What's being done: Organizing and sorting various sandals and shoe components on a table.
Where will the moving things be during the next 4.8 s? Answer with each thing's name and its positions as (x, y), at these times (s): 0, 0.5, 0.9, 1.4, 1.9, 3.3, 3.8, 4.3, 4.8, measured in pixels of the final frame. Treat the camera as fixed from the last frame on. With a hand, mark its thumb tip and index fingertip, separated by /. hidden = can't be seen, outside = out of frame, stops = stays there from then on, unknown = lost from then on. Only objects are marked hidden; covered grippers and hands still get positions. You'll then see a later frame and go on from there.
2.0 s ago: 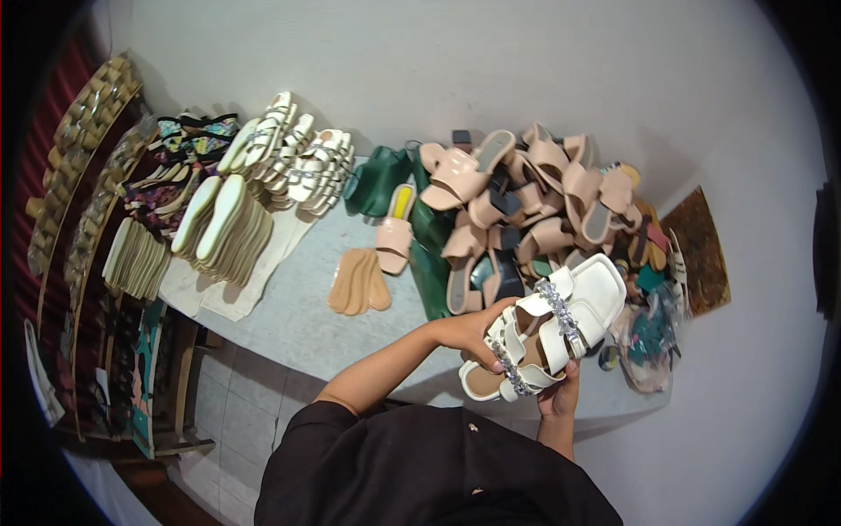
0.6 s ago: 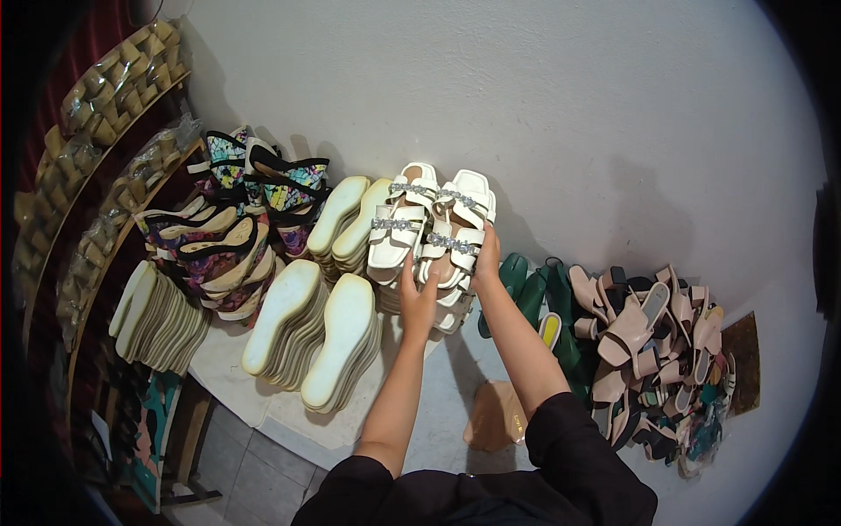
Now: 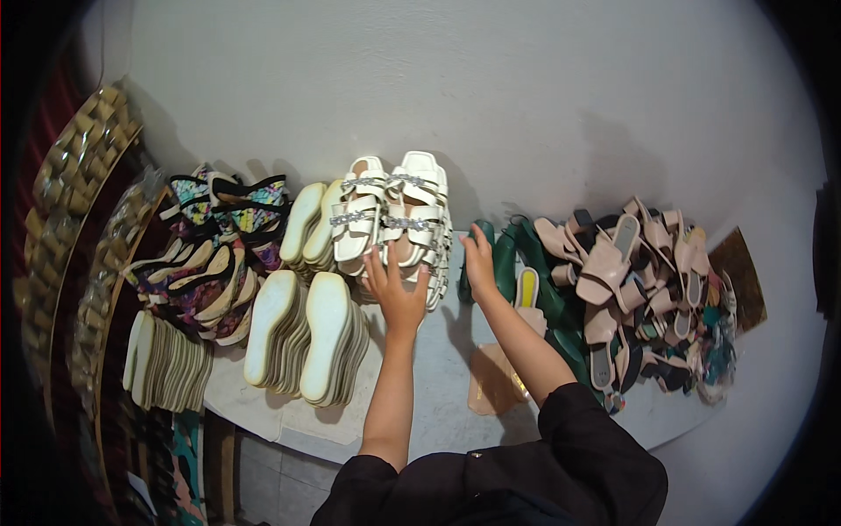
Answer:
pair of white rhinestone sandals: (727, 289) (727, 289) (727, 289) (727, 289) (727, 289) (774, 286) (684, 350) (658, 355) (659, 358)
dark gray insole: hidden hidden hidden hidden hidden (751, 317) (681, 396) (690, 407) hidden
left hand: (425, 272)/(392, 245) (450, 351)/(438, 336) (472, 393)/(457, 376) (496, 385)/(489, 375) (568, 376)/(558, 356) (654, 355)/(653, 344) (677, 384)/(673, 352) (652, 381)/(646, 364) (653, 386)/(647, 368)
right hand: (467, 236)/(476, 229) (550, 357)/(590, 321) (571, 391)/(595, 368) (592, 404)/(610, 386) (649, 401)/(664, 386) (768, 292)/(770, 288) (686, 361)/(683, 347) (693, 383)/(691, 376) (742, 343)/(748, 336)

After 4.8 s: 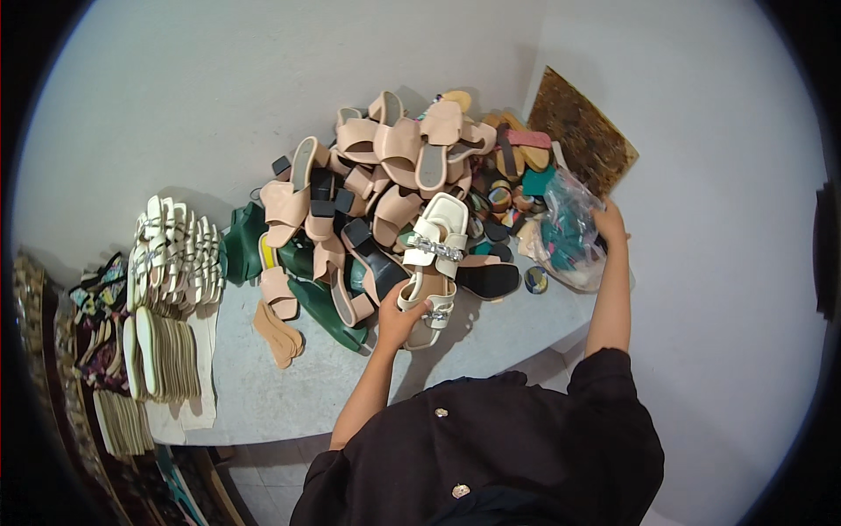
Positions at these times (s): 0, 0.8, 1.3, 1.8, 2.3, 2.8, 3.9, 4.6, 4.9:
pair of white rhinestone sandals: (432, 267) (449, 307) (454, 308) (407, 316) (300, 325) (149, 296) (140, 257) stops
left hand: (428, 305)/(416, 284) (427, 330)/(415, 304) (439, 349)/(402, 304) (392, 365)/(375, 345) (293, 376)/(288, 351) (159, 342)/(157, 333) (128, 266)/(124, 265) (221, 336)/(209, 320) (280, 355)/(270, 342)
right hand: (602, 198)/(611, 187) (472, 292)/(474, 281) (478, 290)/(494, 271) (431, 280)/(439, 263) (306, 288)/(308, 275) (216, 322)/(221, 298) (245, 320)/(248, 303) (296, 359)/(297, 332) (325, 355)/(326, 315)

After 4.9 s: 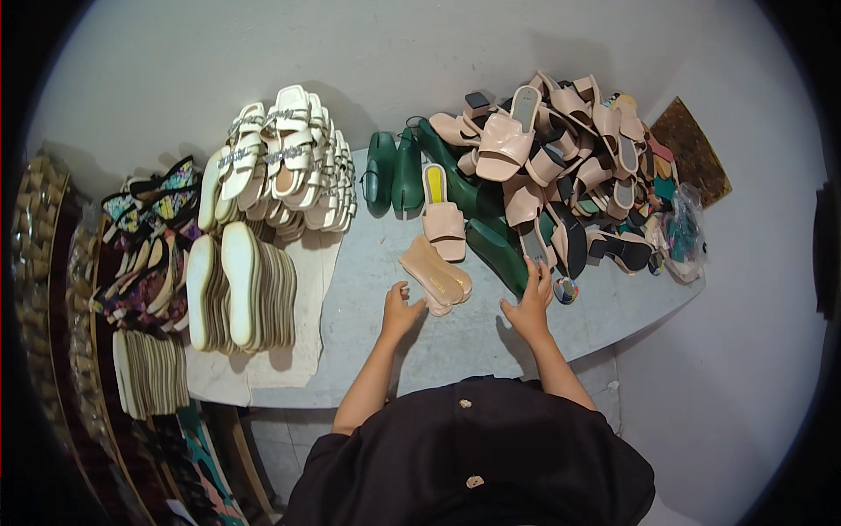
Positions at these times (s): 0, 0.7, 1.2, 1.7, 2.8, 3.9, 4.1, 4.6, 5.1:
bunch of tan insoles: (431, 279) (430, 282) (422, 294) (390, 310) (378, 307) (385, 315) (403, 316) (494, 299) (618, 307)
bunch of glossy tan insoles: (442, 271) (434, 270) (431, 271) (432, 273) (430, 276) (420, 285) (436, 299) (550, 291) (630, 305)
left hand: (424, 300)/(406, 284) (436, 312)/(423, 298) (433, 299)/(417, 289) (409, 310)/(390, 299) (394, 310)/(372, 294) (393, 317)/(377, 305) (408, 320)/(391, 305) (487, 311)/(477, 294) (601, 314)/(597, 291)
right hand: (504, 303)/(527, 261) (455, 293)/(459, 281) (453, 301)/(454, 295) (431, 305)/(441, 289) (453, 287)/(460, 274) (447, 297)/(445, 284) (464, 312)/(459, 294) (541, 306)/(545, 296) (623, 312)/(634, 301)

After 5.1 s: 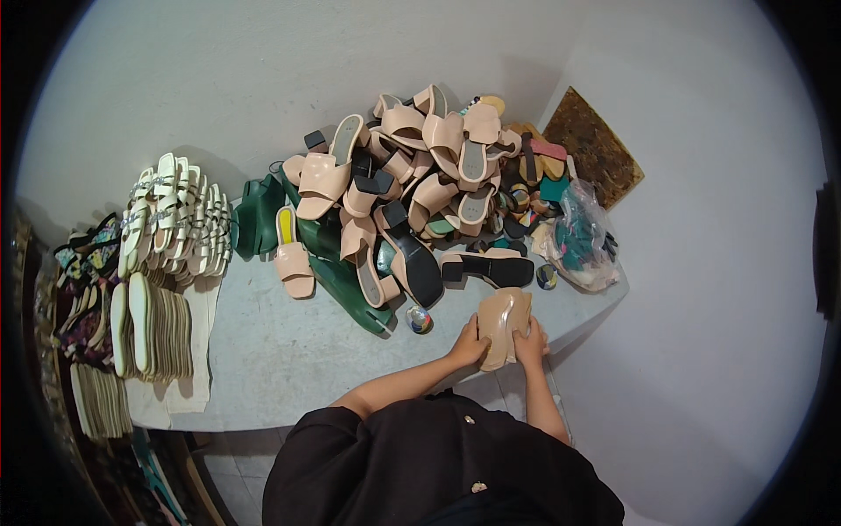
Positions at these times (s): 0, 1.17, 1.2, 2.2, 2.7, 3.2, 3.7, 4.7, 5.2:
pink sandal with yellow footbed: (292, 254) (292, 254) (292, 254) (300, 252) (297, 273) (271, 337) (288, 353) (276, 361) (276, 361)
pink sandal with gray footbed: (364, 259) (364, 259) (364, 259) (372, 245) (372, 246) (375, 249) (366, 269) (263, 325) (303, 330)
left hand: (483, 336)/(477, 312) (344, 345)/(335, 335) (339, 345)/(331, 334) (307, 263)/(292, 237) (297, 271)/(295, 269) (264, 335)/(266, 336) (297, 358)/(281, 346) (245, 338)/(242, 320) (283, 330)/(290, 319)
right hand: (513, 332)/(527, 318) (382, 314)/(394, 279) (377, 314)/(387, 280) (369, 282)/(382, 242) (375, 286)/(387, 251) (377, 281)/(390, 253) (386, 303)/(395, 275) (310, 346)/(307, 314) (323, 308)/(327, 300)

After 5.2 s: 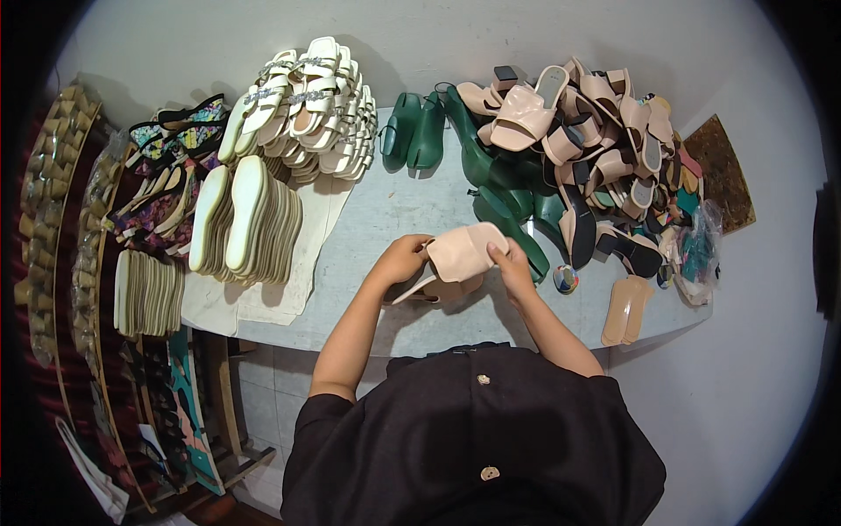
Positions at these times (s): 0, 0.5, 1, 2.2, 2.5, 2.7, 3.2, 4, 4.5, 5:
pink sandal with yellow footbed: (444, 291) (444, 291) (415, 299) (434, 289) (435, 293) (432, 293) (363, 289) (302, 240) (291, 240) (288, 231)
pink sandal with gray footbed: (453, 259) (420, 257) (415, 281) (441, 267) (438, 270) (438, 272) (384, 267) (330, 224) (323, 224) (321, 215)
left hand: (430, 254)/(438, 244) (433, 285)/(412, 270) (356, 279)/(353, 271) (386, 250)/(360, 245) (408, 285)/(405, 284) (437, 291)/(440, 294) (384, 294)/(370, 280) (320, 260)/(305, 244) (327, 274)/(322, 256) (325, 268)/(319, 251)
right hand: (489, 243)/(487, 236) (460, 295)/(455, 257) (458, 292)/(447, 268) (450, 290)/(459, 270) (455, 300)/(467, 272) (456, 306)/(462, 279) (384, 314)/(393, 287) (333, 267)/(348, 253) (327, 267)/(338, 242) (326, 255)/(338, 232)

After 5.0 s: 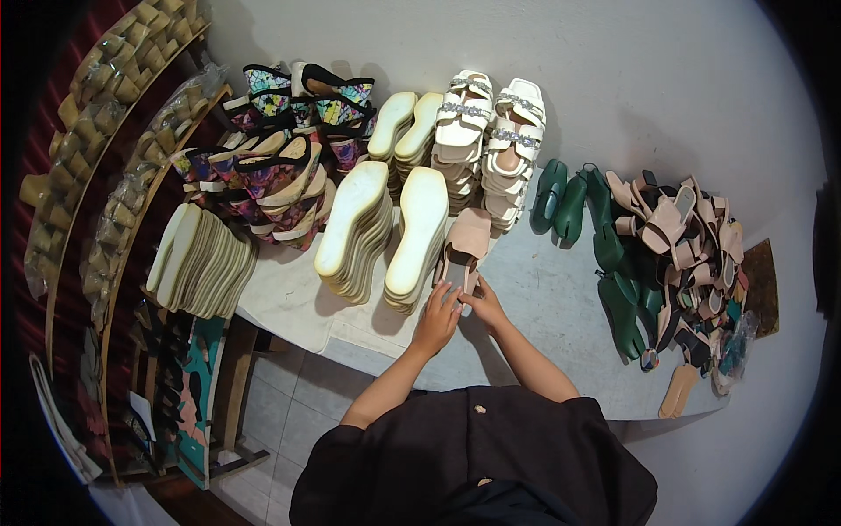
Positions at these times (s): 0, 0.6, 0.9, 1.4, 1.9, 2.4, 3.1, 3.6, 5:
pink sandal with yellow footbed: (453, 266) (450, 274) (451, 274) (448, 274) (450, 273) (441, 272) (443, 272) (447, 276) (441, 296)
stack of cream soles: (417, 238) (418, 236) (417, 238) (408, 241) (401, 241) stops
left hand: (459, 310)/(457, 291) (418, 311)/(375, 289) (420, 303)/(376, 284) (408, 305)/(364, 288) (402, 306)/(365, 290) (397, 301)/(369, 289) (401, 336)/(364, 329) (440, 331)/(414, 307) (513, 341)/(510, 335)
right hand: (459, 296)/(469, 274) (459, 292)/(477, 277) (459, 294)/(477, 278) (460, 294)/(476, 277) (458, 294)/(473, 277) (454, 288)/(463, 267) (449, 285)/(463, 258) (440, 288)/(456, 264) (588, 317)/(595, 299)

